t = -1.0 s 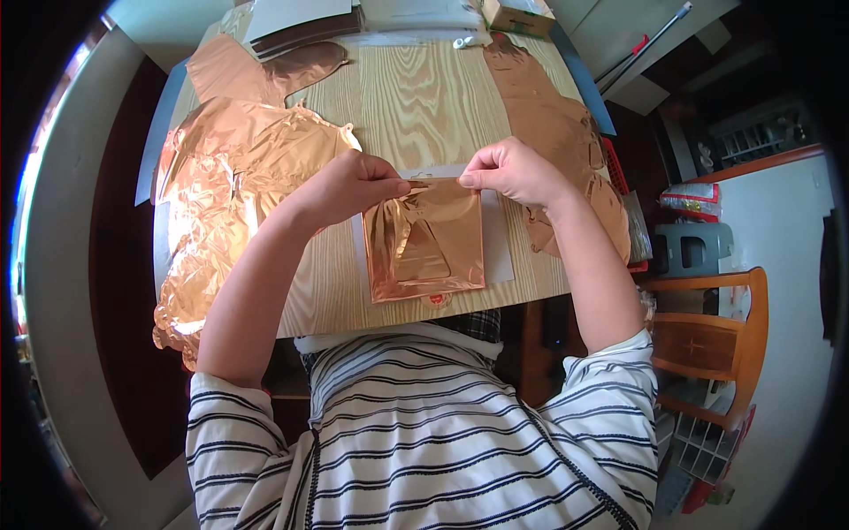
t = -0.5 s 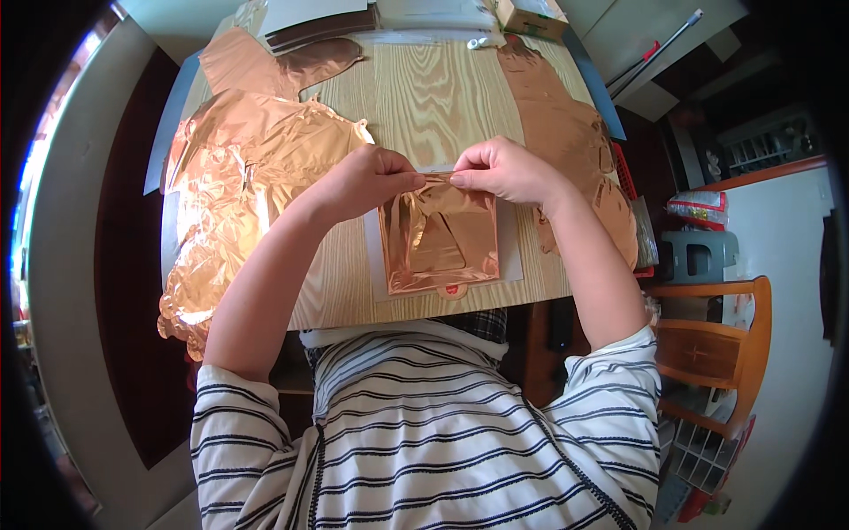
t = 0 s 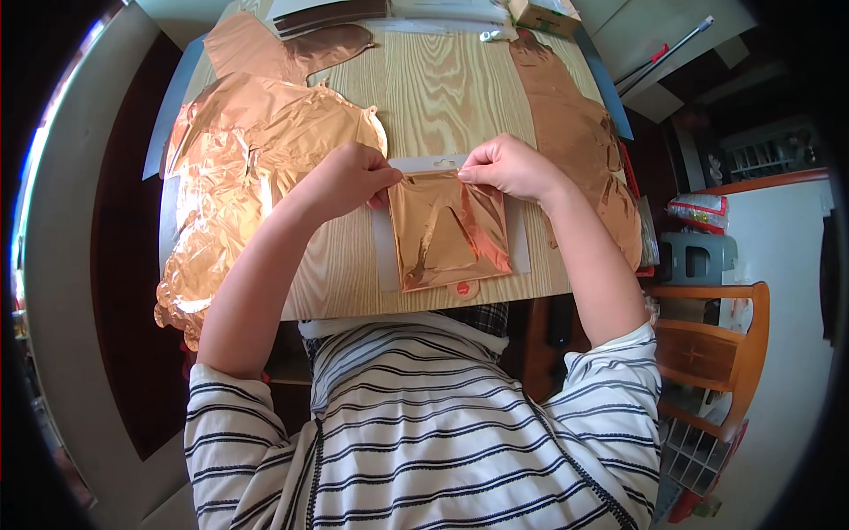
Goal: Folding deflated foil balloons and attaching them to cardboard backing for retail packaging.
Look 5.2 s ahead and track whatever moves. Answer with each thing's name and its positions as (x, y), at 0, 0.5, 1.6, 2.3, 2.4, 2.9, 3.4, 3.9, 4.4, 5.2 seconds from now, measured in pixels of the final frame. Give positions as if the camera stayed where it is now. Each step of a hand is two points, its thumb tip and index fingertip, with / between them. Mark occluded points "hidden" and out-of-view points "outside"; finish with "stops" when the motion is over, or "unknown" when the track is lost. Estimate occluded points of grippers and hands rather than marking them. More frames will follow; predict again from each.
folded rose-gold foil balloon: (450, 229) (449, 216) stops
small white ribbon coil: (495, 34) (495, 34) (495, 34) (495, 34) (495, 34) (507, 62) (497, 312) (447, 241) stops
left hand: (399, 174)/(387, 190) (399, 162)/(386, 172) (403, 232)/(417, 216) (417, 245)/(422, 229) (417, 244)/(421, 230) (415, 243)/(420, 228) (407, 234)/(415, 215) (410, 207)/(401, 200) (400, 212)/(400, 202) (403, 205)/(404, 198)
right hand: (460, 175)/(464, 181) (476, 170)/(479, 169) (475, 170)/(479, 165) (492, 113)/(488, 111) (505, 63)/(498, 60) (513, 61)/(513, 65) (503, 310)/(502, 304) (482, 300)/(484, 248) (473, 308)/(470, 269) (475, 267)/(476, 260)

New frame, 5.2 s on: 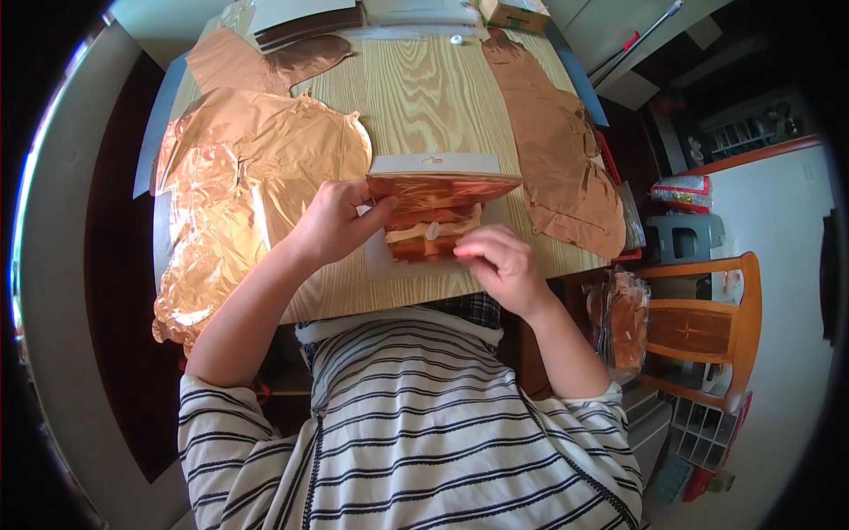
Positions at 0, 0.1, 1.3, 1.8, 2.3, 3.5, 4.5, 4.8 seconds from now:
folded rose-gold foil balloon: (436, 209) (437, 205) (434, 223) (426, 204) (438, 226) (449, 219) (462, 269) (453, 278)
white cardboard backing card: (435, 215) (435, 215) (435, 215) (433, 194) (441, 218) (439, 215) (451, 261) (453, 269)
left hand: (390, 203)/(390, 197) (390, 201)/(390, 195) (388, 258)/(411, 217) (423, 234)/(419, 159) (426, 246)/(417, 169) (433, 274)/(430, 177) (448, 319)/(435, 223) (434, 238)/(425, 198)
right hand: (464, 257)/(464, 250) (461, 240)/(464, 233) (438, 212)/(454, 168) (435, 202)/(461, 158) (441, 224)/(459, 174) (483, 263)/(477, 241) (474, 299)/(459, 292) (474, 304)/(456, 303)

